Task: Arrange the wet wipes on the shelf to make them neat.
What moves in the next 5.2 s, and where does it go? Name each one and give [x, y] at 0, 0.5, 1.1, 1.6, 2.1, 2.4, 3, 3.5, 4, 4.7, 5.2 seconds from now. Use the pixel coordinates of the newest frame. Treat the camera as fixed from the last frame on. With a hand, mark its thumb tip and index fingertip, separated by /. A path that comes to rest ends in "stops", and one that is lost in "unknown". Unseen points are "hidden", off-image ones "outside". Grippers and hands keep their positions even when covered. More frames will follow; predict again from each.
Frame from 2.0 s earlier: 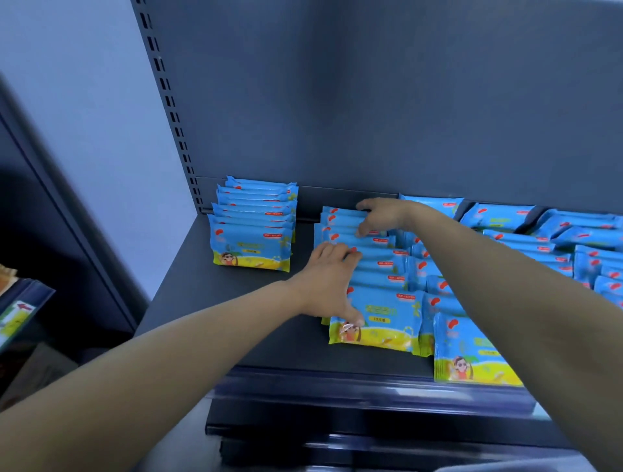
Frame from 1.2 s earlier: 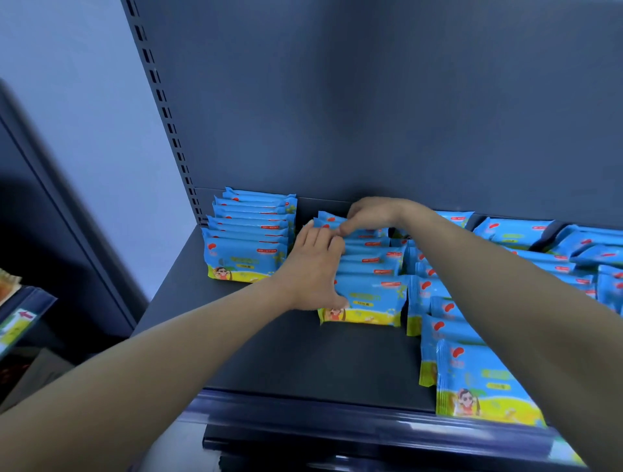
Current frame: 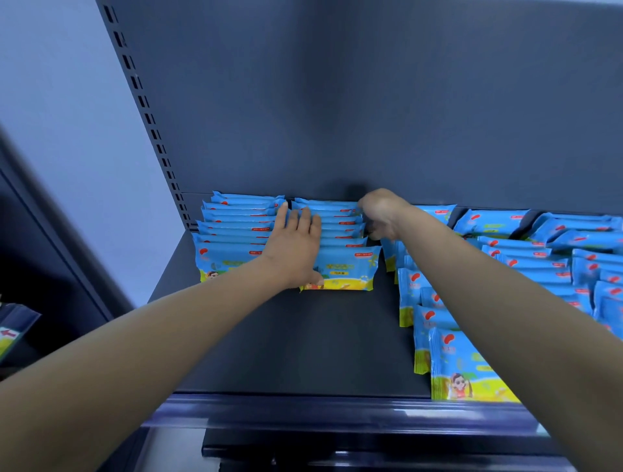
left hand: [324, 276]/[317, 209] [321, 278]/[315, 206] [258, 278]/[252, 209] [300, 273]/[290, 215] [305, 271]/[299, 214] [305, 266]/[297, 209] [308, 266]/[301, 203] [312, 267]/[300, 211] [321, 271]/[319, 214] [326, 272]/[315, 212] [267, 269]/[262, 193]
right hand: [362, 211]/[353, 214] [344, 214]/[357, 199] [328, 278]/[313, 209] [353, 264]/[363, 219] [360, 227]/[365, 239] [355, 224]/[357, 231] unknown

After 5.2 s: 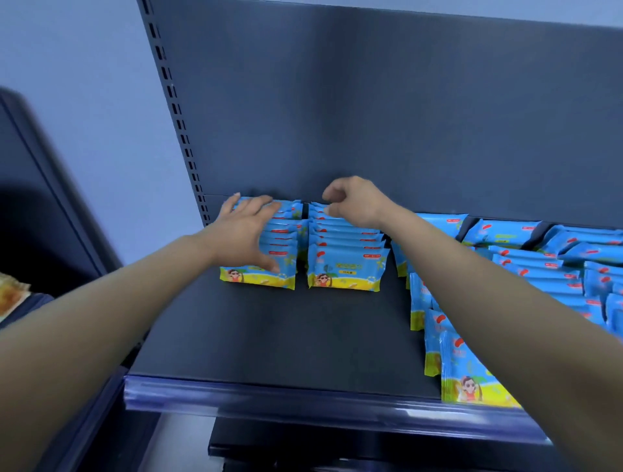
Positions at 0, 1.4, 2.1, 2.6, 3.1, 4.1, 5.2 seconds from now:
row of blue wet wipe packs: [264, 244] [267, 243] [266, 243] [263, 242] [258, 242] [254, 241] [250, 242]
left hand: [283, 268]/[280, 196] [239, 269]/[228, 203] [238, 269]/[234, 212] [240, 269]/[230, 205] [237, 266]/[225, 209] [267, 263]/[264, 204] [391, 294]/[401, 243]
right hand: [327, 207]/[325, 195] [292, 206]/[292, 212] [287, 208]/[285, 214] [266, 240]/[287, 220] [269, 253]/[278, 229] [318, 221]/[315, 204] [424, 253]/[425, 225]

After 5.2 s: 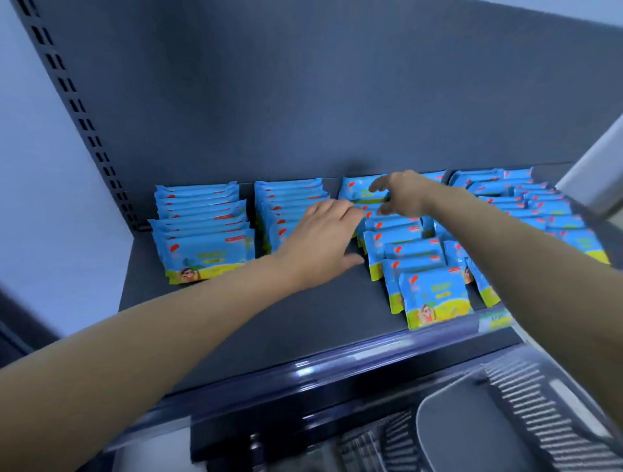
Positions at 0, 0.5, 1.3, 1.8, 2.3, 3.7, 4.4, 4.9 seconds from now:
row of blue wet wipe packs: [404, 253] [428, 250] [425, 238] [430, 236] [415, 209] [416, 207] [424, 209] [421, 211]
left hand: [366, 252]/[366, 205] [435, 300]/[407, 240] [415, 277]/[387, 230] [414, 273]/[384, 222] [386, 241]/[369, 189] [387, 238]/[371, 189] [388, 241]/[368, 189] [378, 244]/[363, 190]
right hand: [378, 211]/[372, 186] [395, 224]/[377, 195] [385, 229]/[373, 221] [387, 225]/[377, 212] [403, 174]/[400, 183] [397, 183]/[397, 199] [404, 191]/[405, 203] [403, 240]/[398, 219]

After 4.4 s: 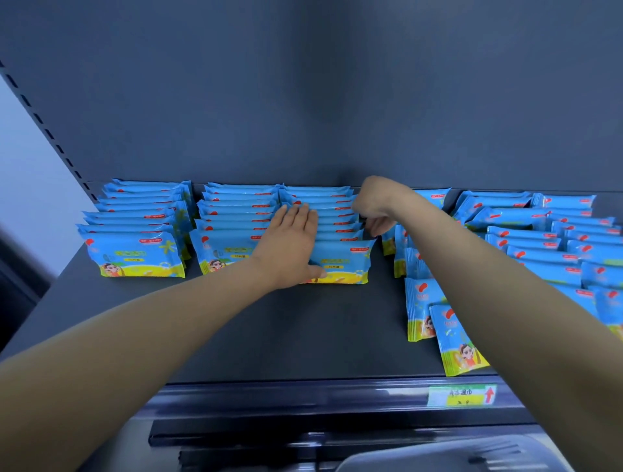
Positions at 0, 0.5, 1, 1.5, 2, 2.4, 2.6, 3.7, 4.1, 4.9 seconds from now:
row of blue wet wipe packs: [327, 236] [323, 235] [321, 234] [323, 233] [319, 227] stops
single blue wet wipe pack: hidden hidden hidden [331, 262] [297, 267] [243, 261] [246, 261] [231, 256] stops
left hand: [329, 266]/[316, 202] [315, 268]/[307, 202] [238, 256]/[254, 211] [316, 266]/[314, 227] [284, 266]/[274, 248] [228, 261]/[214, 231] [237, 259]/[227, 224] [296, 264]/[292, 223] [361, 314]/[365, 260] [480, 314]/[470, 257]
right hand: [362, 209]/[365, 224] [349, 269]/[356, 241] [332, 263]/[334, 210] [353, 241]/[354, 225] [341, 227]/[347, 216] [303, 237]/[314, 222] [308, 238]/[314, 222] [362, 228]/[367, 192] [432, 283]/[443, 235] [497, 260]/[488, 219]

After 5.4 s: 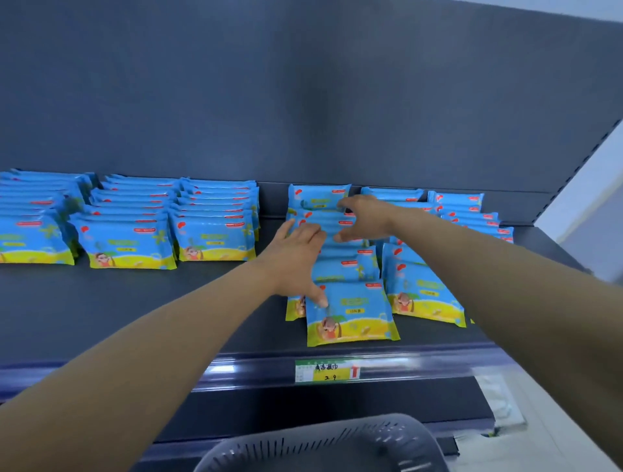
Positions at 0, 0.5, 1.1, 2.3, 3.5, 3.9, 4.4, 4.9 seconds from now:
row of blue wet wipe packs: [336, 261] [331, 258] [330, 257] [309, 224] [308, 216] stops
single blue wet wipe pack: [350, 312] [346, 314] [340, 310] [315, 260] [319, 274] stops
left hand: [331, 301]/[327, 228] [341, 296]/[325, 230] [337, 294]/[325, 237] [311, 246]/[302, 208] [307, 238]/[298, 188] [307, 235]/[303, 190] [305, 239]/[295, 188] [306, 242]/[305, 189]
right hand: [333, 237]/[338, 201] [322, 237]/[324, 206] [315, 248]/[324, 237] [309, 203]/[311, 175] [346, 209]/[331, 181] [342, 184]/[343, 185] [331, 185]/[337, 185] [324, 186]/[326, 190]

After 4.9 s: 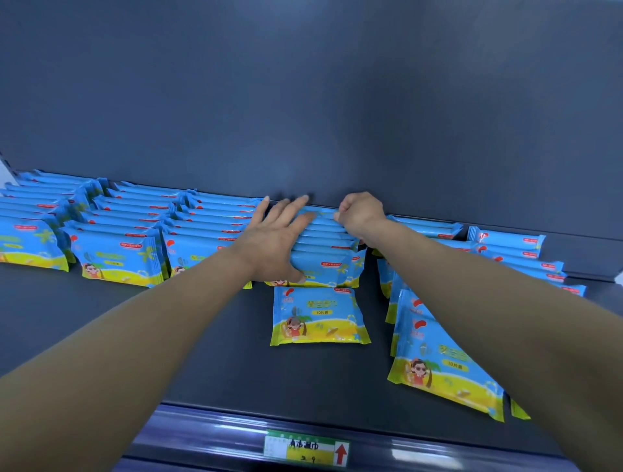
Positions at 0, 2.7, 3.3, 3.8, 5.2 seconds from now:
left hand: [308, 276]/[314, 213] [303, 282]/[307, 207] [313, 283]/[303, 207] [320, 271]/[308, 210] [311, 353]/[305, 288]
right hand: [340, 211]/[340, 216] [358, 219]/[352, 215] [369, 219]/[355, 215] [367, 230]/[363, 233] [333, 263]/[338, 233]

